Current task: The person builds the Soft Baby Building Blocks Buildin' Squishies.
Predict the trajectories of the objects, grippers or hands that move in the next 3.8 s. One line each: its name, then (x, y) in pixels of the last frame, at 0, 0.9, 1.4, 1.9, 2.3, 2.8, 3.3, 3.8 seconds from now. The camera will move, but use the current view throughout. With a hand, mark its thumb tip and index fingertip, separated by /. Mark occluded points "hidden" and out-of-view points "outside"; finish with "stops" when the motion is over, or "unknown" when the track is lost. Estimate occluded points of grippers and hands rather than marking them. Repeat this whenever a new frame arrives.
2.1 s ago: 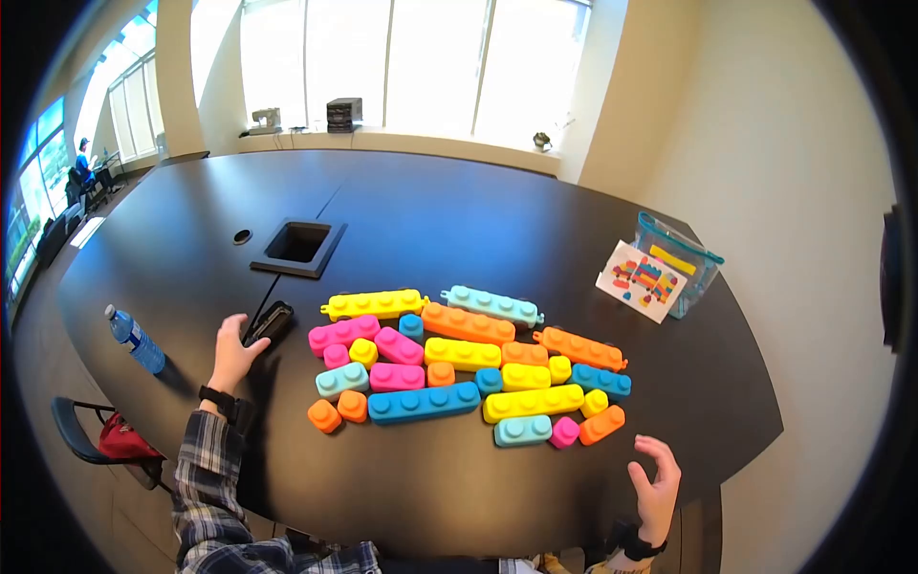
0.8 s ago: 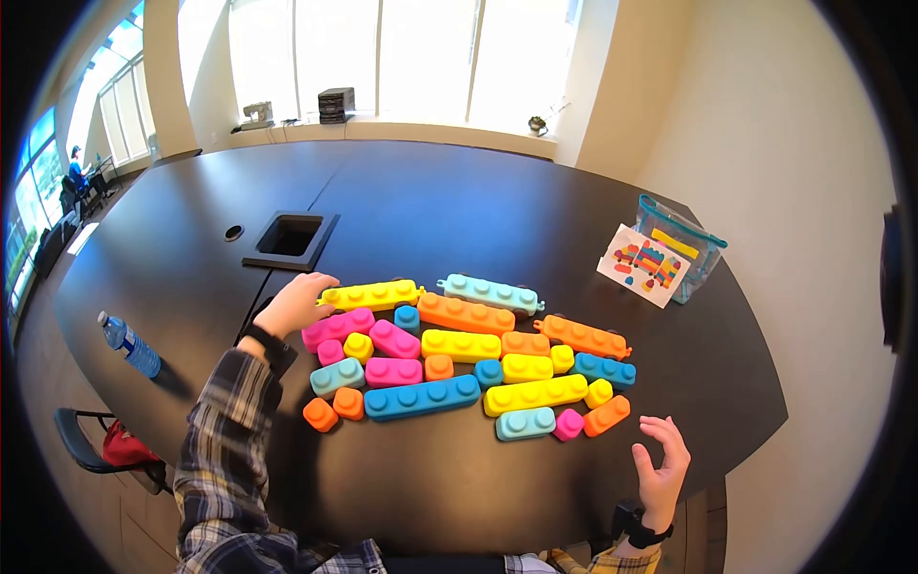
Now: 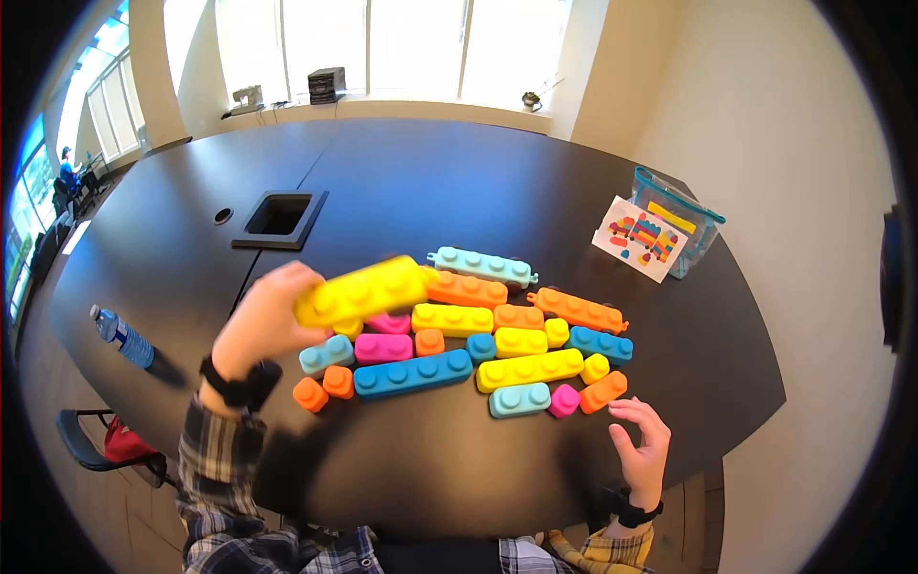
yellow wheeled base block: (361, 291) (459, 439) stops
pink one-stud block: (318, 330) (318, 330) (318, 330) (318, 330) (318, 330) (319, 329) (307, 325) (400, 437)
left hand: (322, 328)/(319, 286) (419, 459)/(421, 410) (405, 457)/(407, 416) (404, 457)/(405, 416) (405, 459)/(405, 418) (311, 335)/(307, 316) (301, 328)/(293, 309) (391, 444)/(392, 422)
right hand: (607, 423)/(614, 409) (518, 449)/(512, 431) (512, 444)/(508, 430) (512, 444)/(508, 433) (513, 443)/(511, 436) stops

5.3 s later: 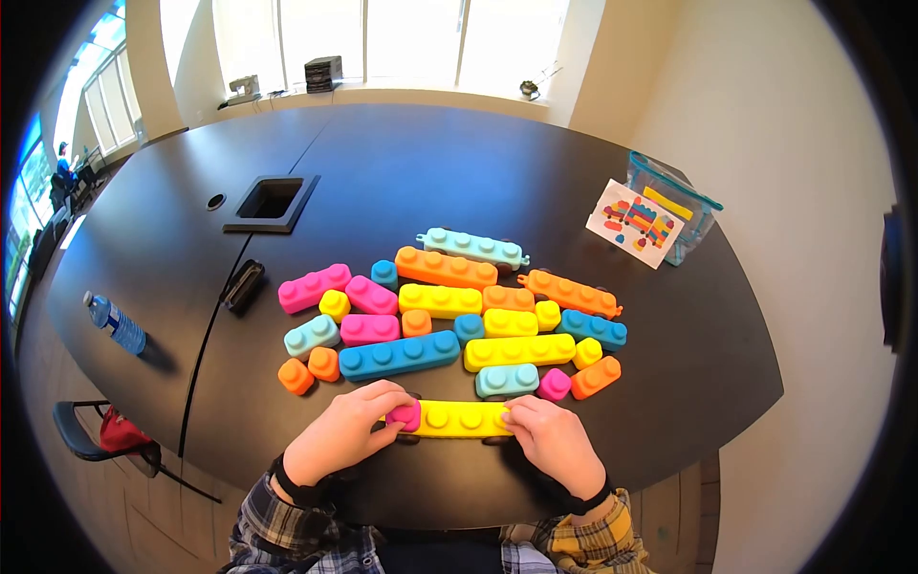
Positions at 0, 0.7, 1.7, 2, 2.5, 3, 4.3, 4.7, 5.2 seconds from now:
pink three-stud block: (314, 287) (314, 287) (395, 344) (455, 403) (469, 412) (469, 414) stops
left hand: (402, 423)/(411, 400) (383, 400)/(383, 355) (355, 367)/(353, 321) (420, 426)/(430, 377) (400, 429)/(405, 395) stops
right hand: (509, 422)/(510, 417) (510, 425)/(509, 413) (514, 422)/(516, 378) (483, 427)/(476, 378) (493, 432)/(474, 393) (491, 433)/(469, 399) (513, 425)/(516, 400) (511, 426)/(516, 398) (506, 434)/(513, 394)

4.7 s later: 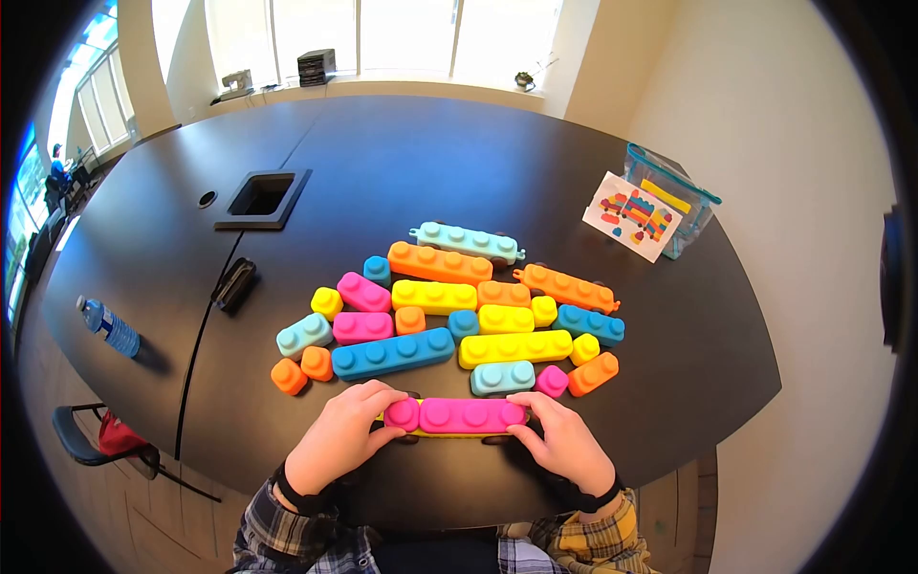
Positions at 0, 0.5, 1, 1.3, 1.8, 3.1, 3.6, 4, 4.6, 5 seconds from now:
yellow wheeled base block: (452, 435) (452, 435) (447, 436) (441, 435) (443, 436) (445, 436) (436, 436) (437, 436) (433, 442) (440, 438)
pink three-stud block: (472, 416) (472, 416) (472, 415) (466, 416) (465, 417) (466, 417) (461, 416) (462, 417) (457, 425) (453, 429)
yellow one-stud block: (326, 301) (326, 301) (326, 301) (322, 294) (417, 410) (423, 411) (424, 411) (423, 411) (419, 424) (422, 412)
light blue two-stud block: (304, 334) (304, 334) (304, 334) (304, 334) (304, 334) (304, 334) (304, 334) (302, 328) (455, 389) (483, 409)
left hand: (402, 430)/(404, 397) (400, 427)/(403, 392) (314, 303)/(319, 278) (317, 298)/(317, 279) (410, 422)/(413, 389) (417, 423)/(417, 393) (320, 352)/(319, 320) (286, 338)/(282, 311) (431, 408)/(446, 354) (398, 429)/(401, 383)
right hand: (507, 426)/(512, 397) (502, 434)/(509, 393) (504, 428)/(510, 397) (499, 427)/(505, 397) (494, 429)/(498, 397) (491, 428)/(495, 395) (491, 429)/(496, 396) (491, 429)/(497, 396) (471, 420)/(478, 361) (491, 426)/(494, 383)

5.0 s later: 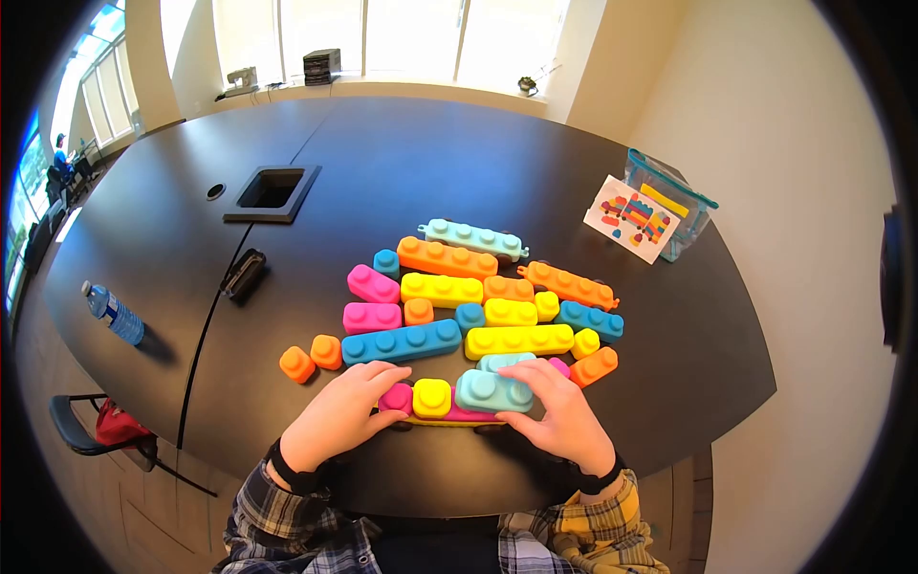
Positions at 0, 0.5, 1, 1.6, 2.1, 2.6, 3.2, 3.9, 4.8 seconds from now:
yellow wheeled base block: (449, 423) (447, 421) (445, 423) (446, 422) (442, 423) (435, 423) (454, 424) (430, 423) (453, 426)
pink three-stud block: (462, 415) (453, 416) (451, 417) (452, 417) (451, 417) (445, 417) stops
orange one-stud block: (297, 364) (297, 364) (297, 364) (297, 364) (295, 354) (293, 343) (455, 395) (456, 394) (446, 395)
orange one-stud block: (326, 352) (326, 352) (326, 352) (326, 352) (326, 352) (326, 352) (326, 352) (327, 352) (475, 377)
left hand: (408, 415)/(412, 369) (407, 413)/(407, 384) (404, 413)/(404, 384) (404, 411)/(404, 382) (346, 392)/(339, 335) (290, 355)/(288, 325) (443, 414)/(471, 374) (323, 379)/(326, 326) (465, 405)/(468, 348)
right hand: (498, 411)/(502, 369) (489, 415)/(484, 376) (486, 417)/(486, 376) (503, 411)/(506, 377) (503, 411)/(505, 376) (497, 410)/(499, 375) (488, 411)/(490, 373) (489, 412)/(490, 374) (477, 410)/(477, 345)

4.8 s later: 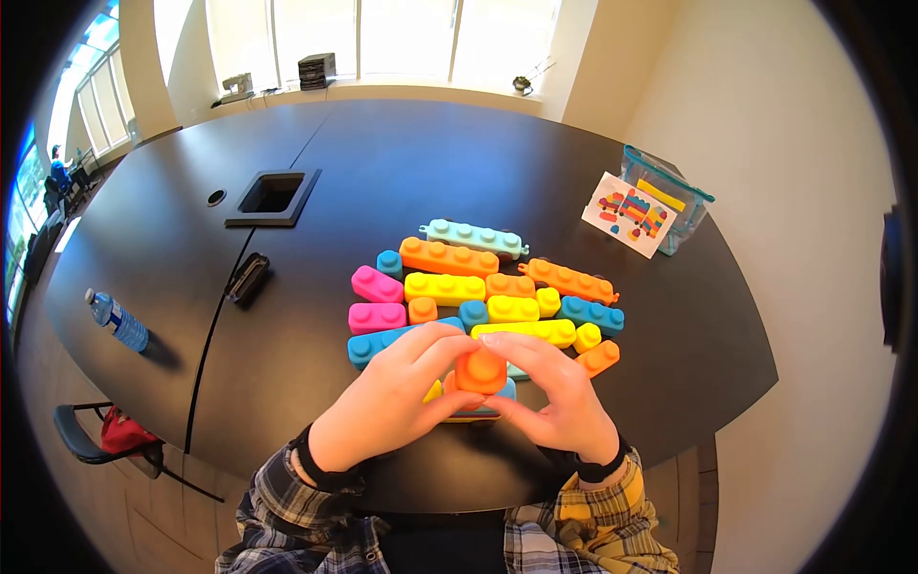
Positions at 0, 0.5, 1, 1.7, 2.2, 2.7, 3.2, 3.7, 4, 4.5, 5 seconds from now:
yellow wheeled base block: (462, 419) (443, 418) (443, 420) (361, 337) (321, 290) (326, 291) (318, 298) stops
pink one-stud block: (392, 401) (393, 403) (395, 402) hidden hidden hidden (280, 306) stops
pink three-stud block: (449, 414) (450, 414) (450, 416) (365, 329) (322, 277) stops
yellow one-stud block: (433, 390) (422, 395) (422, 395) (367, 370) (288, 279) stops
light blue two-stud block: (495, 400) (480, 411) (482, 412) (375, 312) (323, 256) stops
orange one-stud block: (455, 389) (463, 390) (464, 391) (413, 364) (301, 245) (311, 248) stops
orange one-stud block: (482, 370) (504, 388) (504, 390) (468, 354) (323, 225) (333, 231) stops
light blue wheeled base block: (473, 237) (473, 237) (473, 237) (473, 237) (473, 237) (473, 237) (468, 235) (469, 234) (465, 236) (460, 396) (459, 404)
left hand: (473, 398)/(475, 342) (398, 421)/(402, 382) (401, 414)/(406, 385) (382, 391)/(372, 348) (304, 307)/(287, 275) (312, 298)/(285, 261) (345, 373)/(337, 369) (356, 386)/(350, 382) (367, 393)/(361, 379) (422, 417)/(414, 364) (426, 426)/(414, 389)
right hand: (485, 403)/(483, 338) (513, 409)/(507, 370) (501, 418)/(497, 379) (488, 389)/(496, 330) (488, 406)/(486, 388) (503, 365)/(502, 338) (498, 245)/(498, 227) (492, 248)/(488, 229) (499, 253)/(490, 223) (498, 417)/(490, 376) (495, 417)/(491, 391)

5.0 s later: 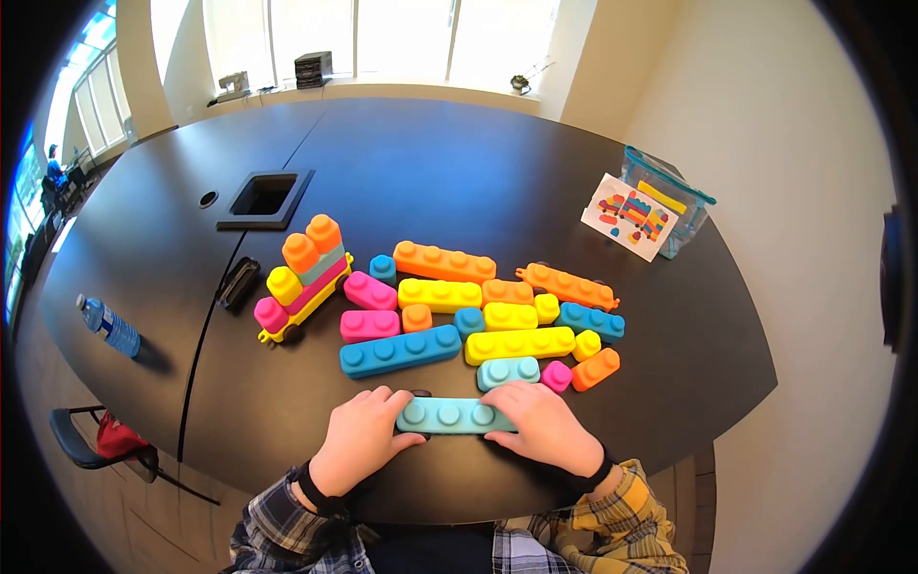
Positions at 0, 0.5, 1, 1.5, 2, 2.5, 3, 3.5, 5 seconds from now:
orange four-stud block: (445, 263) (445, 263) (445, 263) (447, 264) (452, 259) (466, 369) (461, 410) (462, 410) (453, 408)
left hand: (421, 437)/(408, 399) (419, 438)/(404, 398) (408, 420)/(393, 381) (408, 249)/(415, 231) (413, 245)/(412, 235) (402, 376)/(397, 351) (407, 416)/(404, 395) (411, 414)/(408, 391) (391, 265)/(377, 242)
right hand: (492, 428)/(487, 402) (511, 420)/(515, 405) (506, 420)/(512, 406) (510, 428)/(512, 401) (517, 424)/(518, 388) (521, 393)/(538, 334) (506, 426)/(514, 384) (504, 426)/(512, 387) (506, 417)/(512, 388)

